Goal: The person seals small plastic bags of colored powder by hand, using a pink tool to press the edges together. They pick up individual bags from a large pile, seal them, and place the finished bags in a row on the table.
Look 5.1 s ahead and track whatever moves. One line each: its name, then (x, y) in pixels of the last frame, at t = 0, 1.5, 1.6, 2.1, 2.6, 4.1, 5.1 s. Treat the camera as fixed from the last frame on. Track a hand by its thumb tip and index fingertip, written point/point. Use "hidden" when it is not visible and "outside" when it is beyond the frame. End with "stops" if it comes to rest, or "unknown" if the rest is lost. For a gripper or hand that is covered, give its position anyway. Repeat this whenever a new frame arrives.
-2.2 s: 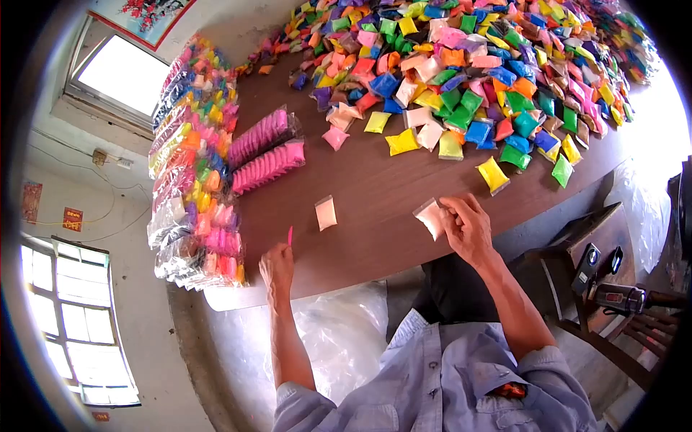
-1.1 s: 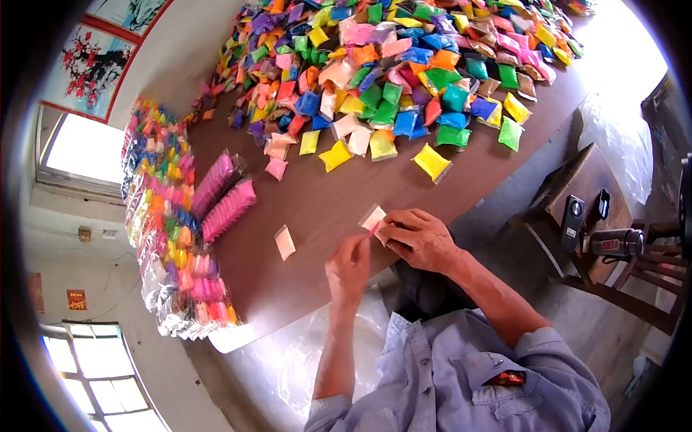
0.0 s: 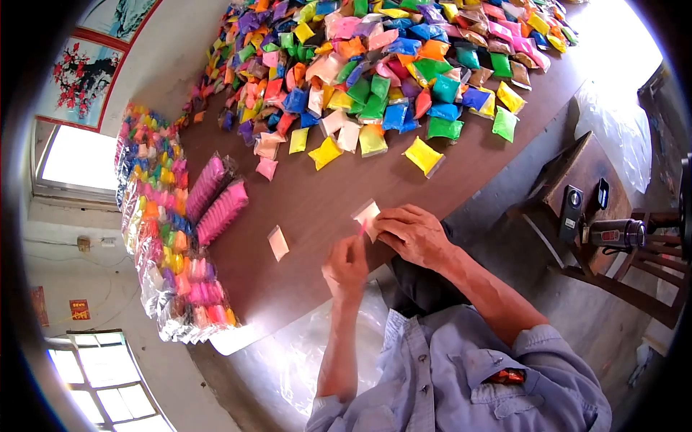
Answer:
pink plastic tool: (362, 229) (364, 246) (364, 248) (365, 246) (366, 244) (358, 235) (344, 231)
peach powder bag: (369, 218) (365, 222) (364, 223) (361, 224) stops
left hand: (357, 238)/(354, 240) (363, 256)/(360, 254) (362, 261)/(360, 259) (358, 306)/(357, 303) (366, 254)/(363, 251) (357, 248)/(357, 252) (345, 240)/(344, 247)
right hand: (384, 237)/(380, 229) (379, 236)/(370, 222) (379, 238)/(370, 221) (376, 241)/(368, 221) (374, 247)/(363, 228) (374, 234)/(366, 225) (374, 233)/(366, 224)

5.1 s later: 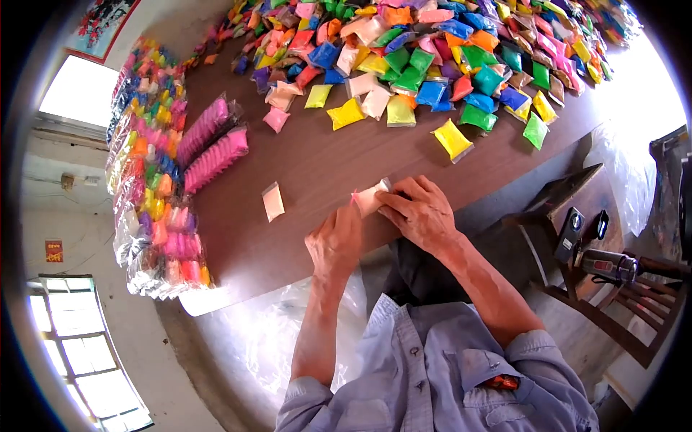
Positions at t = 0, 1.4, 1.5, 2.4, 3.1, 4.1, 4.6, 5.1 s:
pink plastic tool: (355, 200) (372, 200) (372, 198) (340, 204) (362, 208) (376, 204) (352, 207) (341, 188)
left hand: (354, 211)/(351, 217) (360, 206)/(359, 211) (365, 208)/(366, 211) (339, 214)/(338, 216) (362, 212)/(359, 211) (366, 212)/(366, 211) (342, 217)/(340, 216) (335, 196)/(333, 197)
right hand: (386, 209)/(380, 197) (385, 210)/(381, 199) (385, 209)/(380, 198) (389, 207)/(383, 197) (393, 230)/(405, 220) (392, 222)/(382, 208) (393, 218)/(391, 204) (398, 212)/(392, 201)

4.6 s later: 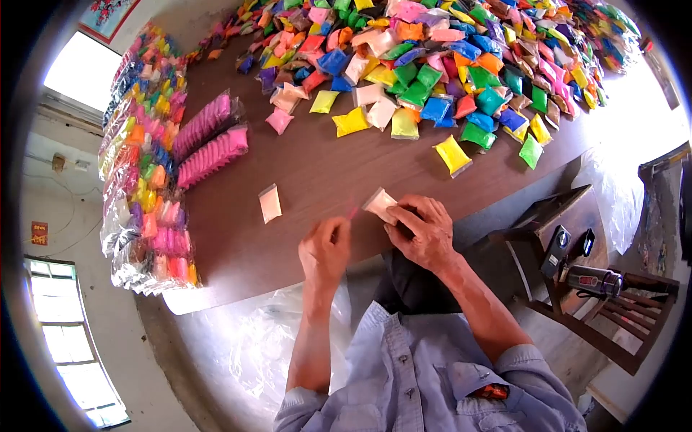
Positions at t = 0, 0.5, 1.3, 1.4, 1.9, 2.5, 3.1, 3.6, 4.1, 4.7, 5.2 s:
pink plastic tool: (353, 214) (343, 195) (370, 199) (363, 192) (370, 196) (375, 202) (373, 199) (369, 199) (363, 194) (376, 211) (294, 235)
left hand: (342, 223)/(340, 222) (336, 202)/(334, 203) (362, 204)/(359, 203) (355, 199)/(353, 199) (363, 208)/(364, 205) (367, 214)/(367, 211) (364, 209)/(363, 206) (359, 209)/(359, 208) (356, 204)/(354, 205) (363, 224)/(362, 224) (292, 243)/(290, 245)

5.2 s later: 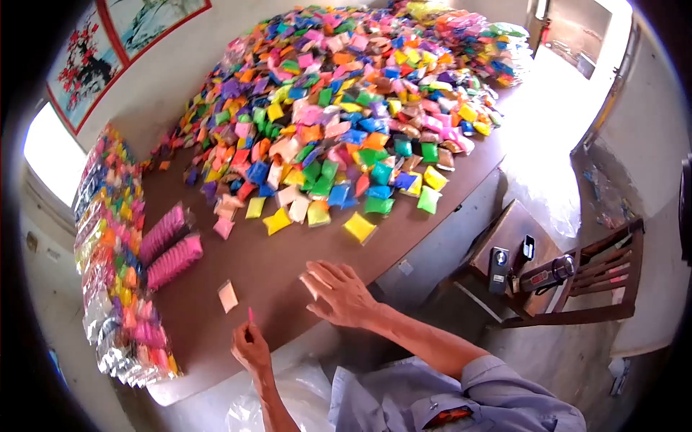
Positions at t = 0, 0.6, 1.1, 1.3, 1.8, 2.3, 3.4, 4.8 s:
pink plastic tool: (251, 318) (220, 327) (221, 327) (220, 326) (220, 328) (320, 303) (322, 286) (329, 296)
peach powder bag: (310, 284) (306, 289) (306, 286) (304, 283) (311, 282) (332, 291) (336, 295) (340, 296)
left hand: (250, 324)/(249, 326) (221, 334)/(222, 335) (222, 334)/(223, 336) (221, 334)/(222, 336) (220, 335)/(221, 337) (316, 312)/(312, 312) (315, 292)/(311, 292) (322, 302)/(320, 302)
right hand: (315, 302)/(309, 276) (312, 311)/(303, 279) (315, 314)/(304, 283) (312, 308)/(301, 279) (319, 279)/(318, 267) (340, 291)/(347, 288) (345, 298)/(351, 296) (351, 302)/(350, 291)

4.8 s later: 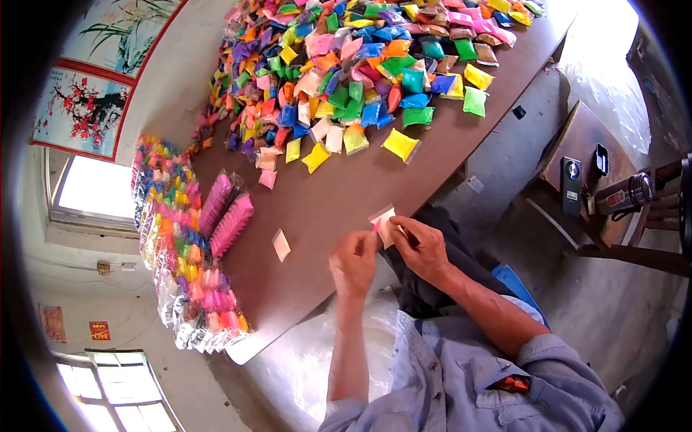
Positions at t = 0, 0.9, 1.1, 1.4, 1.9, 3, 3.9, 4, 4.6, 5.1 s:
pink plastic tool: (375, 228) (365, 223) (378, 231) (363, 228) (376, 235) (346, 236) (269, 276) (263, 281) stops
peach powder bag: (385, 227) (384, 225) (384, 225) (385, 226) (385, 225) (375, 223) (369, 223) (368, 223) (305, 236) (291, 233)
left hand: (368, 236)/(366, 237) (361, 231)/(357, 234) (373, 240)/(370, 242) (361, 237)/(358, 241) (369, 243)/(366, 247) (345, 247)/(344, 249) (272, 282)/(275, 284) (265, 286)/(267, 289) stops
right hand: (398, 233)/(396, 220) (392, 232)/(395, 222) (393, 234)/(396, 223) (391, 233)/(395, 223) (388, 238)/(389, 217) (388, 230)/(386, 221) (372, 238)/(376, 223) (366, 242)/(369, 223) (310, 248)/(296, 232) (296, 240)/(283, 230)

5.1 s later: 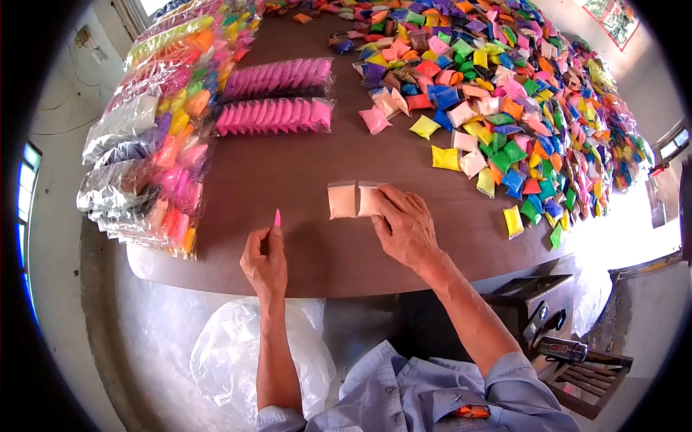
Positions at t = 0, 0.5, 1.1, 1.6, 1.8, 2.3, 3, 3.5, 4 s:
pink plastic tool: (277, 219) (275, 221) (269, 219) (265, 218) (266, 218) (348, 257) (439, 258) (444, 256) (438, 259)
pale peach powder bag: hidden hidden hidden (578, 181) (587, 203) (515, 261) (473, 243) (473, 241) hidden
left hand: (274, 230)/(273, 234) (272, 229)/(272, 233) (268, 226)/(265, 230) (267, 225)/(262, 228) (265, 223)/(260, 227) (343, 264)/(341, 262) (466, 251)/(454, 255) (469, 247)/(455, 259) (461, 242)/(447, 255)
right hand: (379, 216)/(378, 194) (392, 224)/(402, 195) (562, 187)/(566, 179) (582, 184)/(582, 184) (590, 210)/(592, 208) (516, 268)/(519, 257) (476, 256)/(482, 238) (483, 246)/(475, 247) (475, 245)/(467, 248)

